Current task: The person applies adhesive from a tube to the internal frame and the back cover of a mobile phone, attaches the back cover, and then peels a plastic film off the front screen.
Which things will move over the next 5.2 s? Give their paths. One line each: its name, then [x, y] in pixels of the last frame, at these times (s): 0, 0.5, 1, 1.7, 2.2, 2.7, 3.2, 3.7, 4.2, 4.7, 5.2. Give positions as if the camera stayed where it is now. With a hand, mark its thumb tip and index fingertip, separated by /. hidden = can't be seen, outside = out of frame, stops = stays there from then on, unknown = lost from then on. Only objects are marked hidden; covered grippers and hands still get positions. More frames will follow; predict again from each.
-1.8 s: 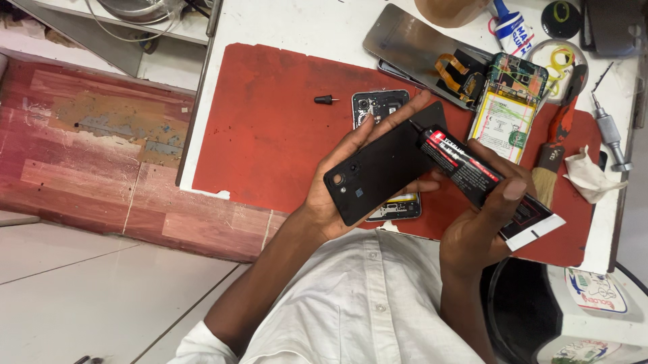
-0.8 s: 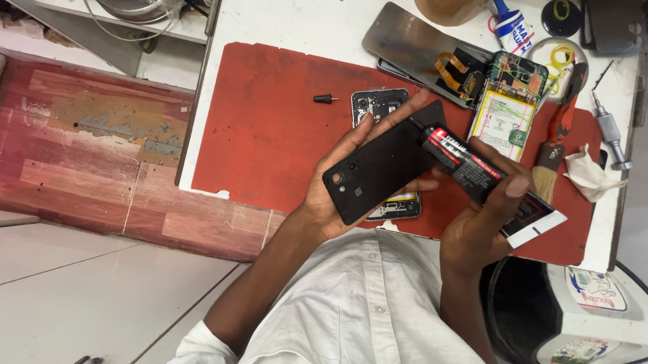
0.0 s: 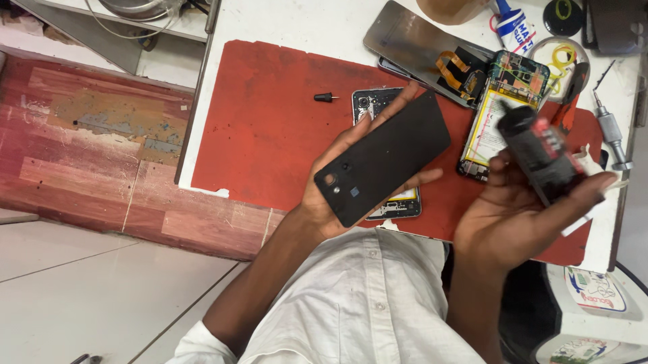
black phone back cover: [383, 159] [366, 159] [367, 164] [368, 164] [368, 165] [368, 166] [368, 166] [368, 166] [367, 165] [357, 158] [385, 168]
black and red adhesive tube: [548, 165] [535, 158] [489, 174] [478, 174] [480, 172] [484, 170] [491, 168] [494, 166] [485, 170] [533, 165] [551, 163]
left hand: [362, 110]/[411, 88] [334, 102]/[413, 99] [356, 110]/[412, 97] [356, 109]/[414, 95] [356, 111]/[408, 95] [358, 112]/[412, 97] [359, 110]/[412, 93] [359, 110]/[410, 98] [359, 112]/[409, 96] [333, 115]/[388, 96] [371, 139]/[362, 63]
right hand: [604, 188]/[553, 159] [595, 173]/[533, 141] [531, 182]/[484, 149] [513, 178]/[469, 146] [514, 176]/[471, 145] [520, 172]/[478, 140] [524, 168]/[483, 137] [527, 166]/[487, 136] [520, 169]/[478, 140] [590, 184]/[551, 146] [603, 189]/[562, 157]

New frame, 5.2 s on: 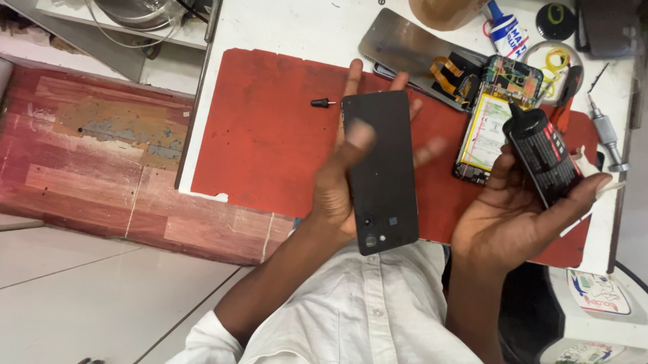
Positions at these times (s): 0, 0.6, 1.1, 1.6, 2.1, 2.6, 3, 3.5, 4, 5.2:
black and red adhesive tube: [548, 164] [497, 179] [461, 185] [442, 188] [433, 187] [432, 191] [444, 187] [442, 188] [450, 186] [454, 186]
left hand: [365, 141]/[358, 67] [300, 120]/[396, 91] [315, 110]/[398, 86] [320, 113]/[397, 95] [323, 114]/[401, 100] [324, 114]/[402, 101] [326, 114]/[404, 100] [327, 115]/[404, 98] [326, 115]/[405, 100] [327, 117]/[409, 95]
right hand: [599, 189]/[559, 158] [556, 200]/[495, 153] [506, 191]/[455, 158] [468, 196]/[429, 153] [460, 192]/[421, 153] [459, 197]/[423, 154] [469, 192]/[431, 156] [469, 198]/[433, 159] [477, 191]/[439, 156] [481, 194]/[446, 158]

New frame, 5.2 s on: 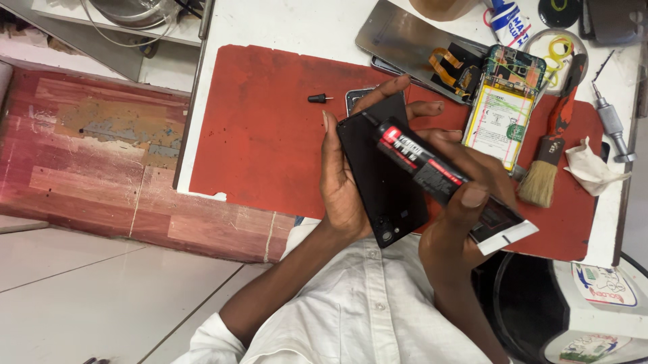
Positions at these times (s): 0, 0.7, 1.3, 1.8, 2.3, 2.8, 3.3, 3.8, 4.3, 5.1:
black phone back cover: [384, 168] [384, 167] [385, 167] [383, 167] [383, 167] [382, 166] [381, 166] [381, 166] [382, 166] [373, 151]
black and red adhesive tube: [449, 182] [461, 177] [445, 183] [466, 175] [469, 173] [454, 179] [454, 179] [468, 174] [473, 174] [506, 153]
left hand: [320, 114]/[402, 90] [321, 114]/[400, 95] [321, 114]/[403, 90] [320, 110]/[399, 93] [319, 112]/[395, 94] [318, 116]/[394, 87] [318, 117]/[394, 85] [316, 113]/[394, 85] [316, 111]/[393, 89] [272, 124]/[351, 72]
right hand: [476, 191]/[441, 153] [487, 189]/[449, 147] [471, 194]/[441, 150] [490, 179]/[455, 143] [492, 180]/[457, 141] [478, 187]/[449, 144] [476, 189]/[449, 146] [492, 177]/[457, 140] [497, 177]/[463, 141] [562, 193]/[520, 136]

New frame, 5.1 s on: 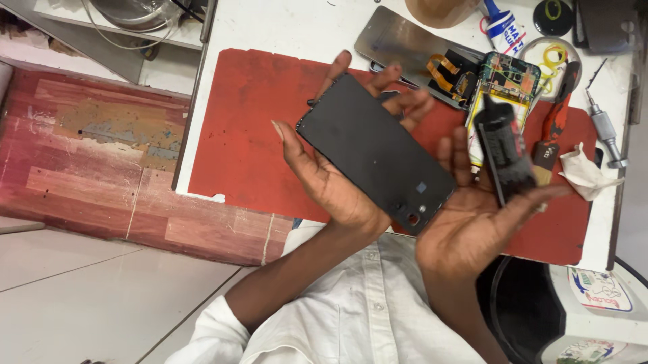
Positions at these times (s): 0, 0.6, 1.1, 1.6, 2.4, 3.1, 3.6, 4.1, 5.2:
black phone back cover: [375, 154] [422, 151] [415, 175] [387, 137] stops
black and red adhesive tube: [505, 157] [581, 115] [611, 121] [441, 192] [408, 205] [416, 201] [415, 201] [425, 197] [430, 192]
left hand: [276, 126]/[354, 75] [322, 104]/[396, 85] [379, 119]/[453, 124] [358, 98]/[410, 84] [361, 100]/[415, 78] stops
right hand: [561, 196]/[519, 140] [628, 146]/[582, 105] outside/[597, 117] [479, 194]/[432, 162] [426, 206]/[399, 168] [435, 206]/[406, 165] [436, 206]/[405, 169] [444, 203]/[415, 165] [453, 197]/[421, 161]

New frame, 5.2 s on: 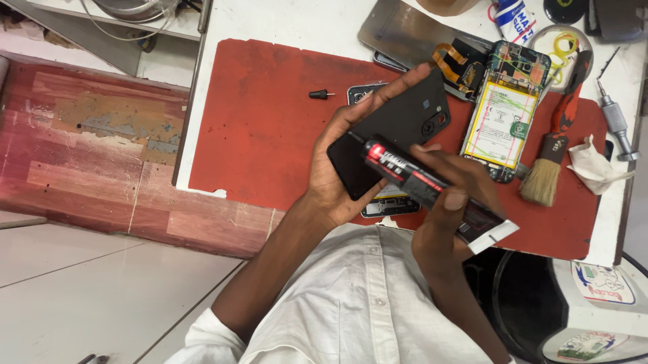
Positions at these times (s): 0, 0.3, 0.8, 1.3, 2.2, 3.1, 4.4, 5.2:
black and red adhesive tube: [432, 190] [435, 189] [446, 185] [438, 189] [455, 177] [450, 182] [460, 172] [471, 166]
right hand: [456, 196]/[424, 158] [461, 195]/[427, 162] [470, 188]/[434, 158] [462, 194]/[429, 159] [475, 175]/[441, 150] [474, 178]/[442, 150] [487, 167]/[456, 145] [494, 162]/[461, 139]

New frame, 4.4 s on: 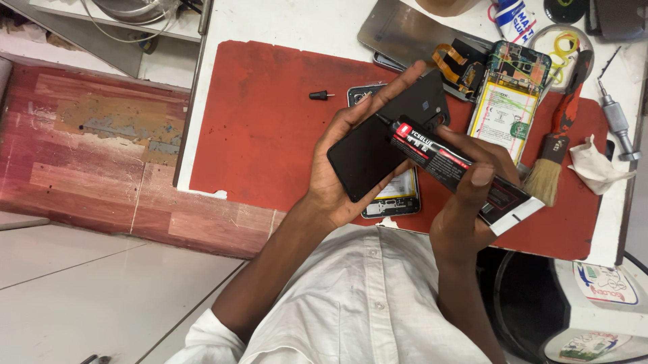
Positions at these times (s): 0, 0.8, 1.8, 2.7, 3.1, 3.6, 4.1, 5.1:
black phone back cover: [389, 134] [388, 136] [388, 137] [387, 138] [375, 141] [363, 160] stops
black and red adhesive tube: [459, 172] [469, 165] [477, 160] [479, 159] [538, 149] [542, 151] [474, 180] [466, 177]
left hand: [363, 96]/[415, 68] [361, 97]/[413, 70] [362, 97]/[416, 70] [365, 97]/[418, 69] [349, 101]/[406, 103] [349, 90]/[423, 85] [351, 90]/[422, 81] [359, 92]/[419, 81]
right hand: [485, 167]/[455, 145] [492, 162]/[460, 139] [499, 154]/[470, 133] [501, 155]/[473, 133] [588, 160]/[542, 121] [595, 159]/[545, 123] [502, 182]/[463, 150] [490, 178]/[460, 148]

